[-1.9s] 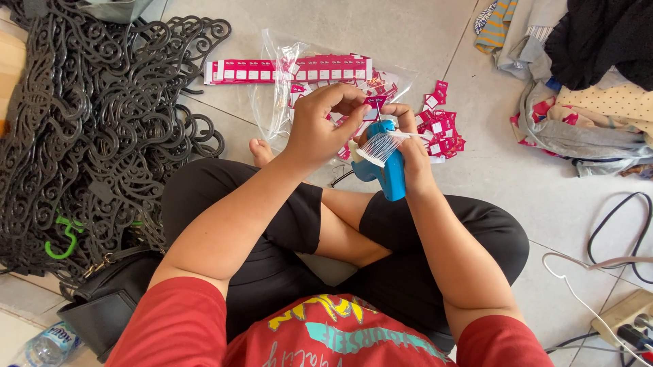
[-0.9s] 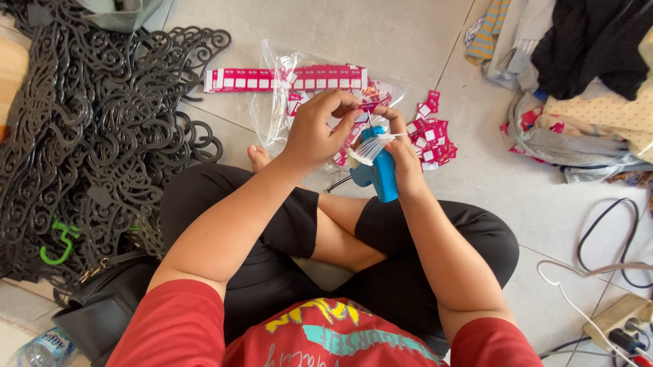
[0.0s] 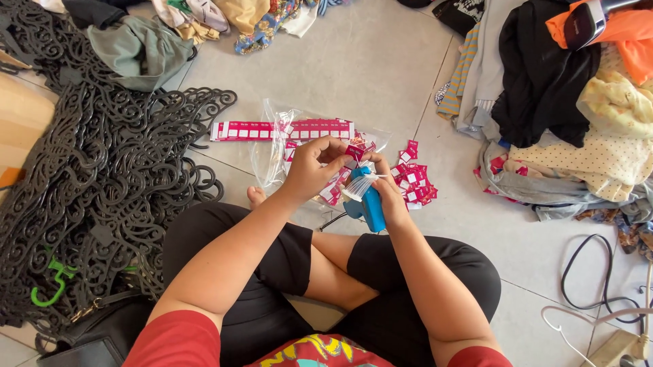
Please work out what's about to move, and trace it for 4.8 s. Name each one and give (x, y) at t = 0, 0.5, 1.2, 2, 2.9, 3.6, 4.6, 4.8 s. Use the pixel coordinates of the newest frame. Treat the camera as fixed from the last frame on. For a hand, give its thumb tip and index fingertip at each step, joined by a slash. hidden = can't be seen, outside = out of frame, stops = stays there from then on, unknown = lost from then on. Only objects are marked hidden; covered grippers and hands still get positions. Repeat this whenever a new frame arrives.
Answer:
blue tagging gun: (366, 199) (367, 198) (367, 198) (367, 199) (367, 198) (370, 192) (400, 175) (401, 177)
pink price tag: (357, 151) (351, 145) (356, 151) (355, 152) (353, 151) (342, 138) hidden hidden
left hand: (350, 159)/(348, 152) (346, 151)/(343, 148) (349, 156)/(347, 152) (345, 153)/(349, 152) (347, 155)/(346, 153) (342, 141)/(334, 140) (311, 127)/(311, 125) (308, 151)/(306, 144)
right hand: (375, 178)/(363, 154) (376, 180)/(364, 149) (373, 180)/(363, 152) (379, 176)/(364, 149) (380, 172)/(360, 147) (386, 165)/(355, 152) (431, 156)/(415, 155) (433, 167)/(424, 170)

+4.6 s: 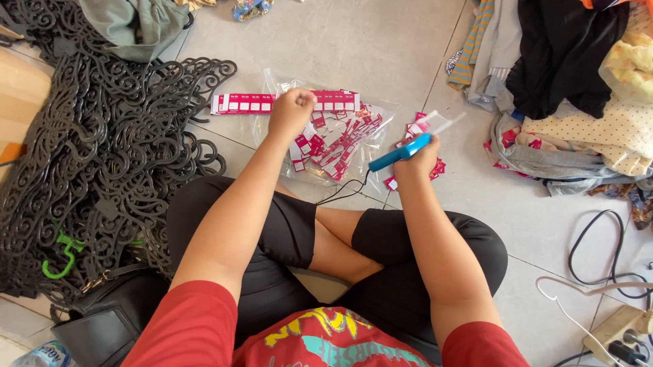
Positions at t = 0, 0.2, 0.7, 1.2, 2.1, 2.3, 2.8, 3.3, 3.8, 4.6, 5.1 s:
blue tagging gun: (405, 152) (405, 156) (393, 153) (389, 155) (385, 149) (385, 149) (387, 150) (385, 153) (378, 159) stops
pink price tag: hidden hidden hidden hidden (343, 97) (338, 102) (326, 96) (346, 101) (358, 113) (362, 117) (363, 117)
left hand: (314, 101)/(315, 99) (312, 128)/(309, 121) (300, 139)/(296, 126) (296, 136)/(297, 129) (338, 105)/(335, 94) (337, 103)/(336, 97) (329, 96)/(331, 79) (345, 100)/(337, 96) (355, 113)/(350, 111) (357, 118)/(354, 115) (358, 118)/(356, 116)
right hand: (437, 133)/(421, 132) (439, 145)/(429, 148) (425, 140)/(403, 131) (420, 136)/(396, 131) (409, 116)/(387, 123) (406, 119)/(384, 122) (409, 117)/(388, 120) (417, 129)/(381, 113) (397, 133)/(377, 114) (386, 138)/(375, 119) (385, 138)/(374, 119)

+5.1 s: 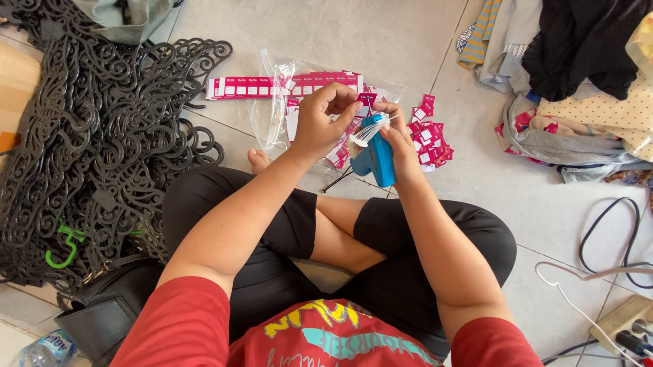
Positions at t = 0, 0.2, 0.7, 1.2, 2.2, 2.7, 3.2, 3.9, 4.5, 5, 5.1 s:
left hand: (359, 104)/(357, 101) (359, 103)/(358, 101) (359, 103)/(357, 101) (358, 102)/(358, 101) (357, 101)/(360, 100) (357, 98)/(357, 83) (361, 104)/(363, 90) (354, 92)/(354, 98) (356, 97)/(355, 100) (360, 101)/(357, 101) (359, 105)/(356, 102)
right hand: (388, 126)/(378, 105) (388, 125)/(378, 104) (388, 126)/(379, 106) (387, 125)/(377, 106) (394, 124)/(377, 102) (396, 129)/(374, 98) (395, 131)/(378, 102) (403, 131)/(371, 105) (377, 146)/(367, 115) (382, 141)/(373, 110) (384, 136)/(376, 106)

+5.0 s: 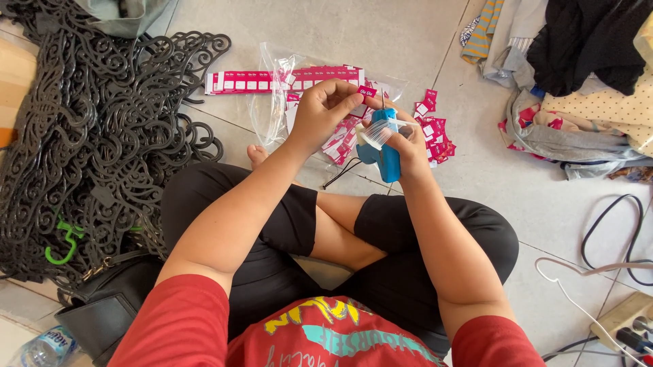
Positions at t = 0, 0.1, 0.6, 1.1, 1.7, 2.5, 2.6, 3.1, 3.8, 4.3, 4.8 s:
blue tagging gun: (383, 146) (384, 146) (382, 148) (380, 151) (379, 153) (379, 153) (379, 153) (378, 155) (369, 157) (373, 150) (368, 154)
pink price tag: (363, 98) (366, 98) (360, 93) (366, 100) (368, 101) (369, 100) (369, 100) (367, 97) (366, 95) (362, 101) (337, 79)
left hand: (362, 96)/(359, 96) (361, 100)/(358, 97) (355, 92)/(352, 94) (361, 98)/(358, 98) (361, 100)/(361, 97) (361, 99)/(362, 96) (361, 99)/(362, 96) (354, 101)/(364, 99) (359, 107)/(367, 102) (357, 107)/(361, 106) (334, 77)/(329, 81)
right hand: (385, 137)/(375, 106) (386, 132)/(378, 102) (396, 128)/(377, 98) (391, 132)/(379, 99) (386, 132)/(377, 102) (387, 132)/(376, 101) (386, 131)/(376, 102) (387, 134)/(375, 101) (383, 131)/(375, 98) (386, 123)/(373, 93) (365, 126)/(362, 106)

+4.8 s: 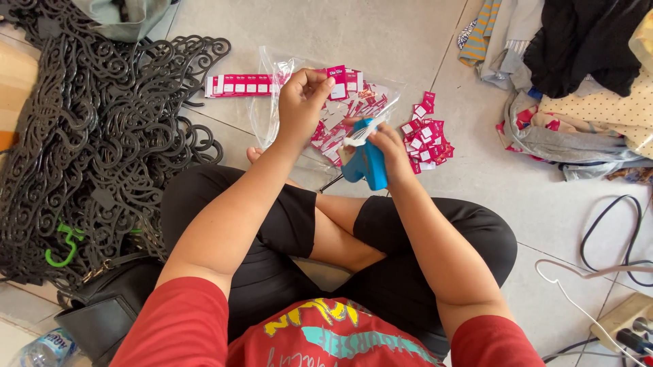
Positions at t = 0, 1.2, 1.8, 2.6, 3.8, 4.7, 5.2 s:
blue tagging gun: (367, 156) (377, 143) (411, 133) (412, 130) (405, 136) (379, 143) (383, 138)
pink price tag: (336, 82) (350, 98) hidden hidden hidden hidden hidden
pink price tag: hidden hidden hidden hidden (328, 98) (308, 90) (325, 91)
left hand: (333, 80)/(328, 84) (341, 82)/(343, 90) (311, 118)/(312, 110) (298, 115)/(299, 103) (320, 95)/(324, 80) (313, 87)/(305, 73) (325, 85)/(323, 91)
right hand: (364, 128)/(361, 108) (395, 110)/(366, 102) (448, 103)/(438, 113) (452, 102)/(431, 106) (438, 110)/(412, 109) (402, 110)/(370, 115) (415, 110)/(370, 114)

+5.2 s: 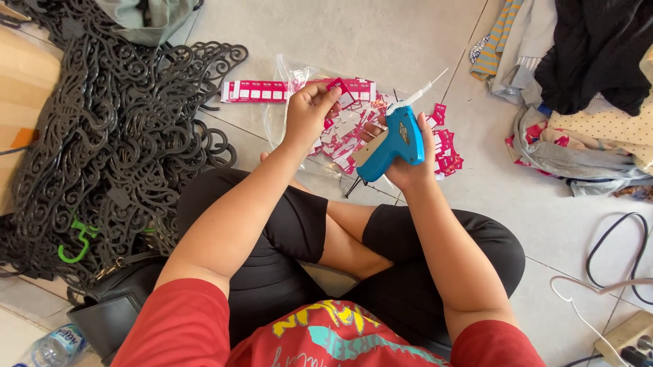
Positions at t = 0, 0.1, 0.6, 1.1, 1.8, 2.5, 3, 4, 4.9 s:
blue tagging gun: (396, 141) (396, 140) (393, 143) (381, 154) (377, 159) stops
pink price tag: (341, 93) (344, 93) (350, 105) (354, 104) (363, 110) stops
left hand: (341, 87)/(339, 93) (343, 94)/(339, 96) (349, 103)/(348, 103) (353, 107)/(345, 103) (361, 118)/(354, 110) stops
right hand: (429, 114)/(384, 117) (431, 114)/(384, 116) (423, 129)/(388, 114) (401, 149)/(382, 110) (395, 152)/(375, 114) stops

